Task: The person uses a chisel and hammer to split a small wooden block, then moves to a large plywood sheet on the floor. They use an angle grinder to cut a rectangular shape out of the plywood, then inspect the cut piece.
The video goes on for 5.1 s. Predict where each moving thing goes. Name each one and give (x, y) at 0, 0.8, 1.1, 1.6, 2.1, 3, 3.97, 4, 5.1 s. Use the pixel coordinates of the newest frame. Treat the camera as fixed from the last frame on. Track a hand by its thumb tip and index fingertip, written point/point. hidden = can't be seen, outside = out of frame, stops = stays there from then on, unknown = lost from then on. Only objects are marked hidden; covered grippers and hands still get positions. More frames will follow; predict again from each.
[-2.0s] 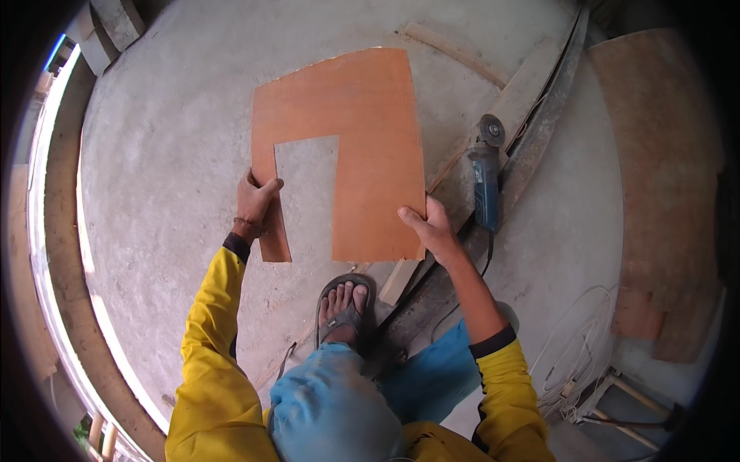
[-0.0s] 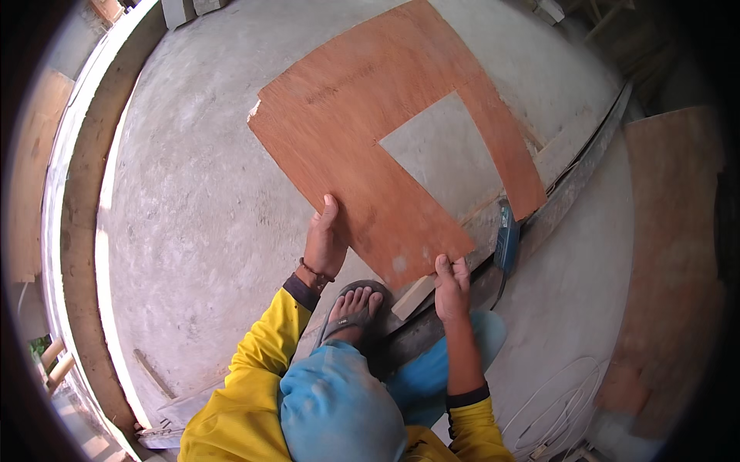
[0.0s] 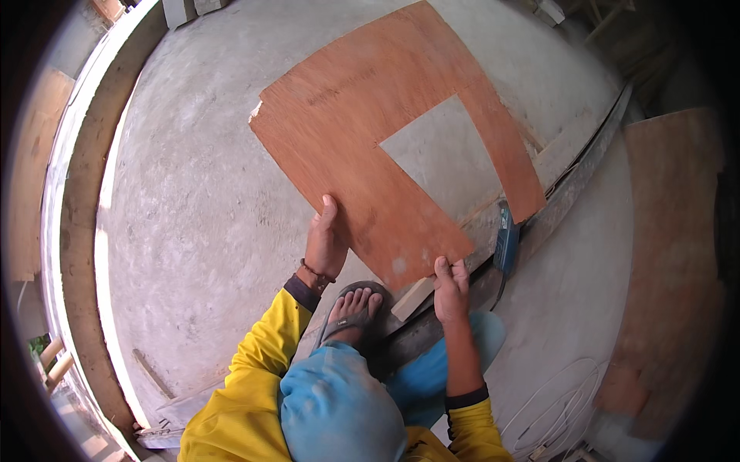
U-shaped reddish plywood piece: (361, 146) (346, 148) (357, 156) (400, 157) (396, 151) (369, 153) (386, 160) (387, 160) (323, 155)
left hand: (325, 195)/(345, 189) (283, 181)/(308, 179) (292, 172)/(315, 169) (316, 189)/(344, 196) (337, 217)/(351, 217) (362, 242)/(382, 254) (370, 240)/(372, 225) (370, 240)/(372, 226) (291, 202)/(321, 190)
right hand: (439, 258)/(440, 245) (469, 267)/(465, 260) (507, 262)/(503, 253) (496, 252)/(493, 242) (494, 254)/(487, 237) (394, 229)/(388, 225) (414, 240)/(422, 222) (415, 240)/(423, 222) (387, 273)/(394, 247)

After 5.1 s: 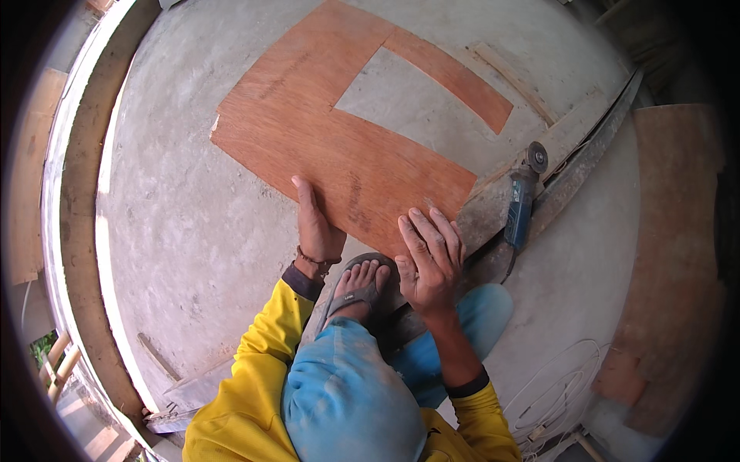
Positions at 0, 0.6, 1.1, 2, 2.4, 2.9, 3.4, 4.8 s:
U-shaped reddish plywood piece: (327, 125) (332, 127) (333, 131) (322, 150) (339, 156) (373, 158) (389, 154) (380, 158)
small wooden block: (425, 276) (425, 276) (425, 276) (425, 276) (435, 259) (367, 226) (365, 231) (382, 225)
left hand: (293, 176)/(326, 162) (312, 174)/(341, 164) (345, 165)/(360, 169) (301, 164)/(351, 157) (318, 173)/(361, 167) (346, 184)/(390, 184) (367, 175)/(393, 161) (371, 162)/(390, 176)
right hand: (398, 250)/(405, 222) (424, 243)/(423, 229) (413, 250)/(414, 243) (434, 261)/(463, 242) (434, 257)/(457, 247) (380, 221)/(389, 216) (390, 225)/(390, 216) (392, 205)/(389, 208)

